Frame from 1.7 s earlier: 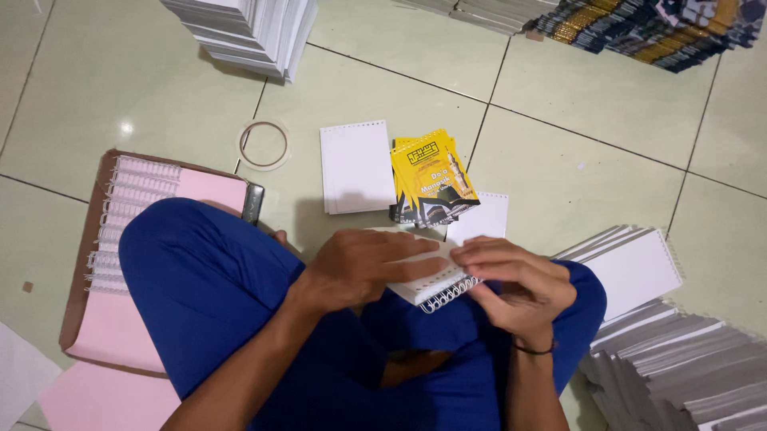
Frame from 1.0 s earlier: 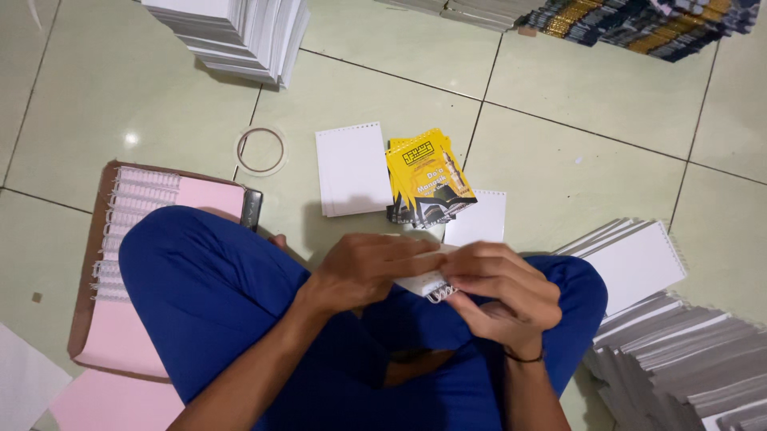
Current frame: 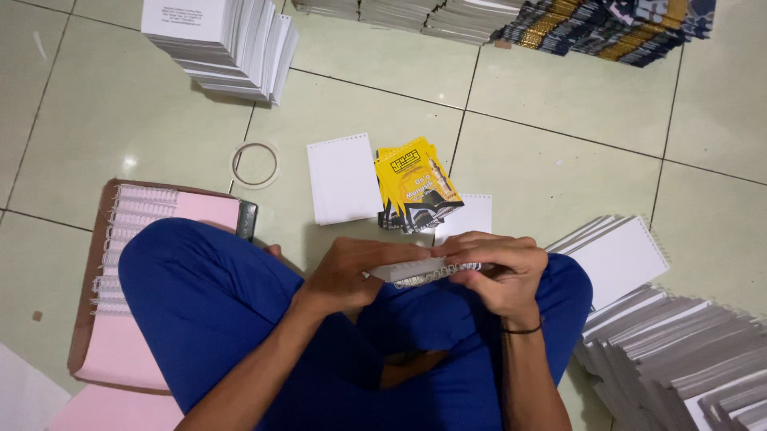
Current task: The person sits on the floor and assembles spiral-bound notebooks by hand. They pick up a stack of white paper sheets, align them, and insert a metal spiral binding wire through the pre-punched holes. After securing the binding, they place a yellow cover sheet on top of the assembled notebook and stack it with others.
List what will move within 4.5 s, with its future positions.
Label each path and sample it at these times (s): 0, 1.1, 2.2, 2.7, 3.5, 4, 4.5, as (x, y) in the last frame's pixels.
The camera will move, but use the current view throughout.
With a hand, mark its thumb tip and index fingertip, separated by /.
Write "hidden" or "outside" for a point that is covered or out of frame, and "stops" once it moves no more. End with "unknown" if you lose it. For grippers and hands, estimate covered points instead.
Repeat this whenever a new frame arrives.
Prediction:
white spiral-bound notebook: (422, 268) (416, 259) (395, 282) (388, 263) (392, 264) (392, 266) (397, 273)
left hand: (384, 263)/(426, 256) (397, 258)/(426, 244) (381, 240)/(376, 234) (392, 264)/(378, 241) (403, 257)/(392, 237) (403, 259)/(397, 232) (408, 266)/(393, 231)
right hand: (449, 274)/(451, 267) (437, 271)/(449, 269) (396, 239)/(400, 231) (410, 244)/(410, 232) (411, 251)/(419, 234) (424, 256)/(430, 237) (402, 255)/(409, 239)

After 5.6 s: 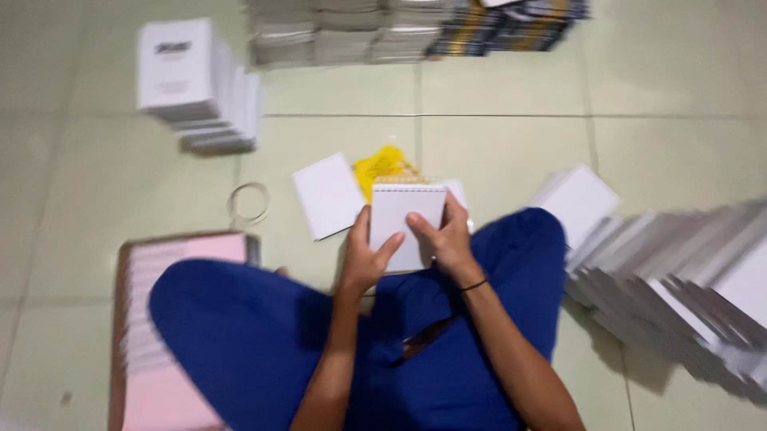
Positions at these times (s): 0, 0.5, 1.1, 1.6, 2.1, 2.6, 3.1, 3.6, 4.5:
white spiral-bound notebook: (405, 225) (626, 273) (602, 190) (587, 200) (571, 201) stops
block of punched white pages with black logo: (175, 65) (175, 65) (175, 65) (175, 65) (175, 65) (175, 65) (175, 65) (171, 66) (243, 114)
left hand: (403, 237)/(386, 211) (603, 274)/(584, 228) (587, 190)/(593, 154) (589, 205)/(572, 189) (360, 214)/(359, 200) (343, 224)/(344, 203) (77, 160)/(64, 157) (86, 147)/(75, 145) (190, 113)/(217, 126)
right hand: (405, 215)/(420, 200) (632, 299)/(694, 287) (575, 222)/(640, 200) (551, 225)/(594, 208) (364, 276)/(352, 271) (357, 273)/(355, 258) (178, 122)/(139, 98) (183, 118)/(134, 108) (258, 139)/(220, 131)

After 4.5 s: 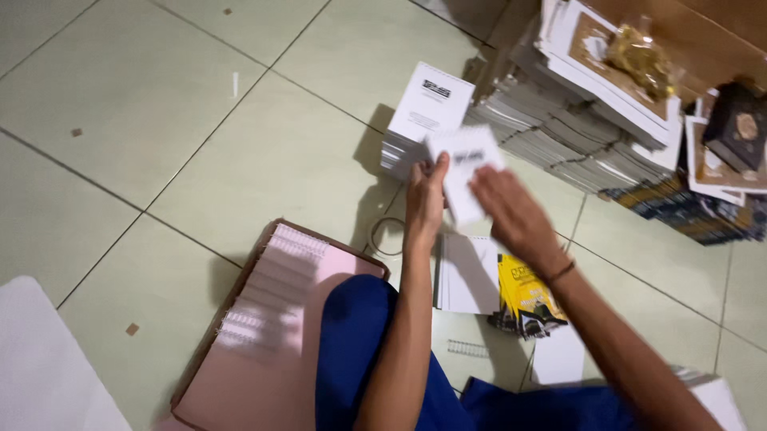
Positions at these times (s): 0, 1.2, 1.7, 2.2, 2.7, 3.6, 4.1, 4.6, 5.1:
block of punched white pages with black logo: (467, 171) (520, 290) (520, 293) (505, 285) (514, 280) (482, 261) (477, 261) (491, 271) (483, 270)
yellow cover sheet: (531, 291) (531, 291) (531, 291) (531, 291) (531, 291) (529, 289) (562, 300) (547, 292) (492, 262)
left hand: (443, 155)/(436, 168) (539, 274)/(537, 273) (544, 281)/(550, 282) (522, 273)/(525, 277) (525, 285)/(514, 265) (500, 260)/(483, 248) (491, 258)/(474, 247) (506, 272)/(493, 261) (506, 266)/(477, 242)
right hand: (493, 212)/(469, 189) (514, 301)/(528, 288) (508, 303)/(523, 291) (495, 290)/(507, 283) (515, 288)/(524, 273) (540, 299)/(562, 293) (580, 307)/(574, 323) (570, 299)/(559, 318) (534, 290)/(533, 304)

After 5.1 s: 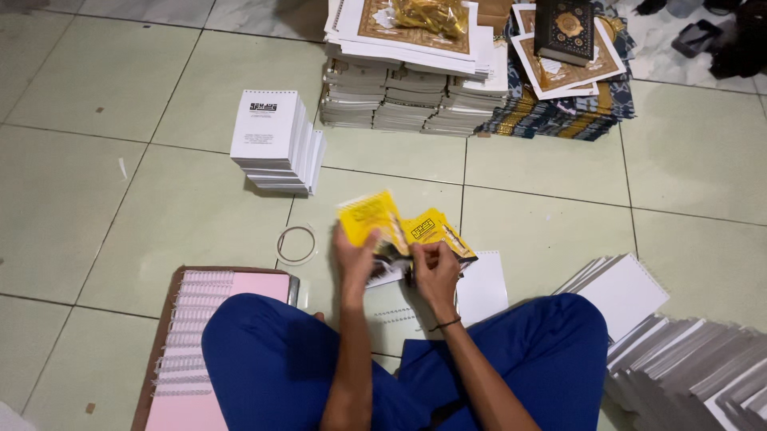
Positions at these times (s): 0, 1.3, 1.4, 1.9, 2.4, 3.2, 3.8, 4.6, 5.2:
block of punched white pages with black logo: (376, 242) (306, 234) (306, 233) (347, 229) (386, 243) (449, 250) (449, 251) (444, 258) (439, 255)
yellow cover sheet: (375, 232) (300, 232) (300, 232) (341, 225) (381, 231) hidden hidden hidden hidden
blank white cover sheet: hidden (357, 258) (359, 255) (440, 237) (423, 242) (458, 251) (454, 254) (450, 270) (444, 265)
left hand: (381, 232)/(355, 221) (308, 226)/(279, 228) (310, 225)/(281, 229) (348, 222)/(326, 218) (394, 237)/(380, 223) (452, 245)/(444, 225) (451, 239)/(444, 222) (440, 245)/(439, 250) (442, 259)/(428, 231)
right hand: (412, 242)/(421, 255) (379, 259)/(390, 249) (380, 259)/(392, 247) (462, 241)/(458, 253) (430, 249)/(431, 261) (443, 257)/(455, 243) (440, 263)/(446, 252) (440, 262)/(442, 255) (438, 272)/(448, 248)

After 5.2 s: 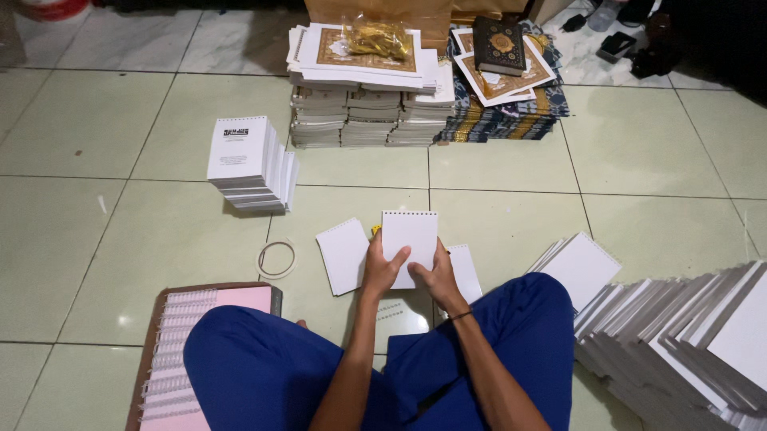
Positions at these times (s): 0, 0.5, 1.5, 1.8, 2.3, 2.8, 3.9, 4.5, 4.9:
block of punched white pages with black logo: (409, 249) (339, 231) (389, 256) (401, 256) (409, 255) (415, 254) (415, 254) (408, 253) (401, 252)
blank white cover sheet: (409, 249) (339, 229) (389, 256) (401, 256) (409, 255) (415, 254) (415, 254) (408, 253) (401, 252)
spiral binding wire: (389, 311) (389, 311) (463, 204) (452, 209) (424, 220) (427, 221) (430, 220) (423, 222) (416, 222)
left hand: (411, 251)/(397, 229) (342, 228)/(314, 212) (394, 255)/(372, 228) (403, 254)/(395, 229) (414, 253)/(404, 232) (418, 252)/(414, 235) (415, 253)/(412, 230) (409, 247)/(406, 232) (404, 245)/(401, 230)
right hand: (410, 263)/(416, 241) (390, 283)/(389, 283) (444, 205)/(447, 195) (443, 207)/(445, 186) (418, 220)/(418, 210) (421, 219)/(415, 214) (430, 228)/(433, 225) (437, 234)/(437, 235) (434, 238)/(435, 229)

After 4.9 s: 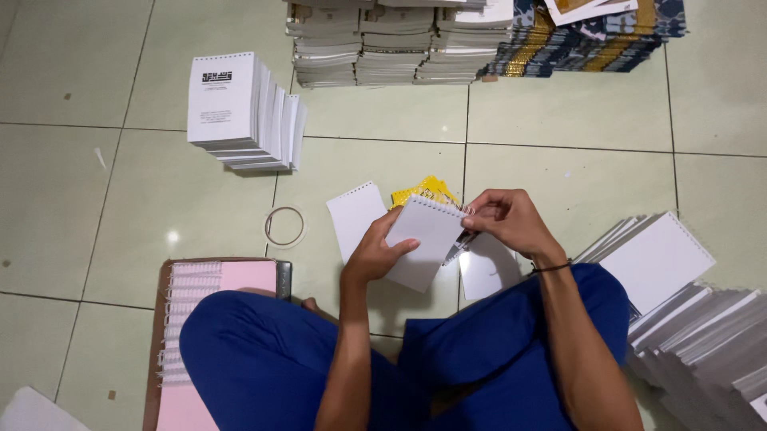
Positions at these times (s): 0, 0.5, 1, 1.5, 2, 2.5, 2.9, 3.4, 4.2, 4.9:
block of punched white pages with black logo: (421, 244) (425, 243) (446, 255) (445, 254) (450, 253) (454, 273) (440, 284) (429, 291) (439, 285) (438, 281)
blank white cover sheet: (421, 244) (425, 243) (446, 255) (445, 254) (450, 253) (451, 273) (440, 282) (429, 287) (439, 281) (438, 278)
spiral binding wire: (442, 202) (445, 202) (457, 214) (463, 214) (468, 216) (479, 273) (463, 308) (456, 314) (460, 300) (455, 296)
left hand: (424, 238)/(422, 213) (427, 240)/(416, 209) (453, 253)/(448, 217) (446, 253)/(445, 216) (445, 254)/(444, 220) (422, 268)/(446, 264) (391, 282)/(436, 274) (389, 283)/(432, 280) (393, 275)/(437, 270) (403, 274)/(430, 274)
right hand: (464, 228)/(466, 215) (467, 223)/(469, 215) (455, 222)/(449, 219) (458, 225)/(460, 210) (467, 231)/(471, 215) (462, 286)/(477, 269) (465, 300)/(470, 305) (465, 300)/(467, 301) (453, 294)/(461, 294) (452, 290)/(461, 284)

